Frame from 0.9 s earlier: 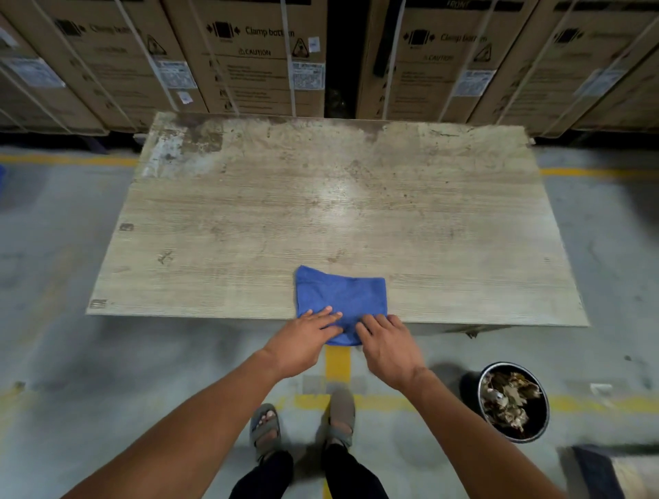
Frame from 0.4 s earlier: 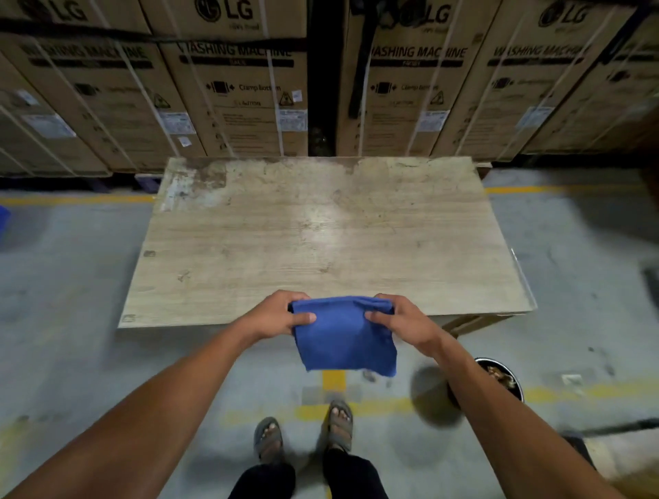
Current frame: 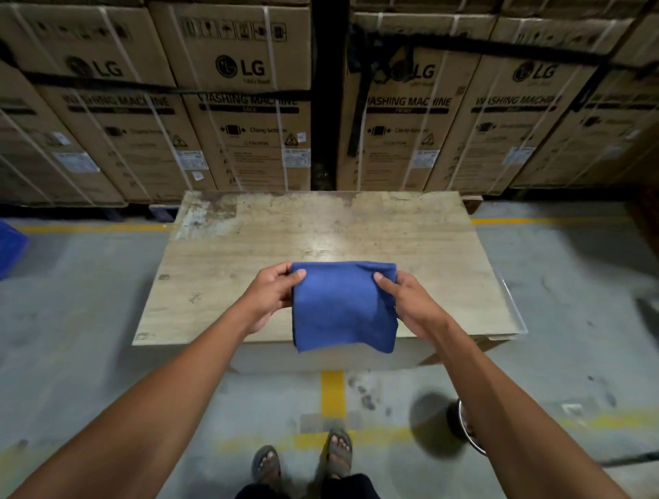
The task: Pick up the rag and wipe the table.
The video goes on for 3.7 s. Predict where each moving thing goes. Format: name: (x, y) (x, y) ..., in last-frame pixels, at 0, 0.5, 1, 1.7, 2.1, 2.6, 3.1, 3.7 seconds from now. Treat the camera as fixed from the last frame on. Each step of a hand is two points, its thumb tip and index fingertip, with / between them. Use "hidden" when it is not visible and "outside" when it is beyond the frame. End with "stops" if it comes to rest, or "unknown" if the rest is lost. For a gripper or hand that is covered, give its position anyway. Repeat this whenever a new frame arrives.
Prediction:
blue cloth rag: (344, 305) (335, 284) (360, 241) (377, 225) (413, 210) (499, 231) (532, 278) (506, 292)
left hand: (304, 273)/(307, 274) (309, 272)/(313, 264) (320, 250)/(327, 232) (324, 220)/(340, 214) (370, 193)/(381, 194) (469, 215)/(470, 201) (520, 255)/(518, 245) (497, 272)/(494, 262)
right hand: (375, 273)/(364, 273) (365, 281)/(364, 259) (398, 249)/(394, 227) (420, 217)/(414, 211) (460, 211)/(452, 205) (545, 246)/(544, 236) (546, 295)/(552, 293) (520, 307)/(525, 310)

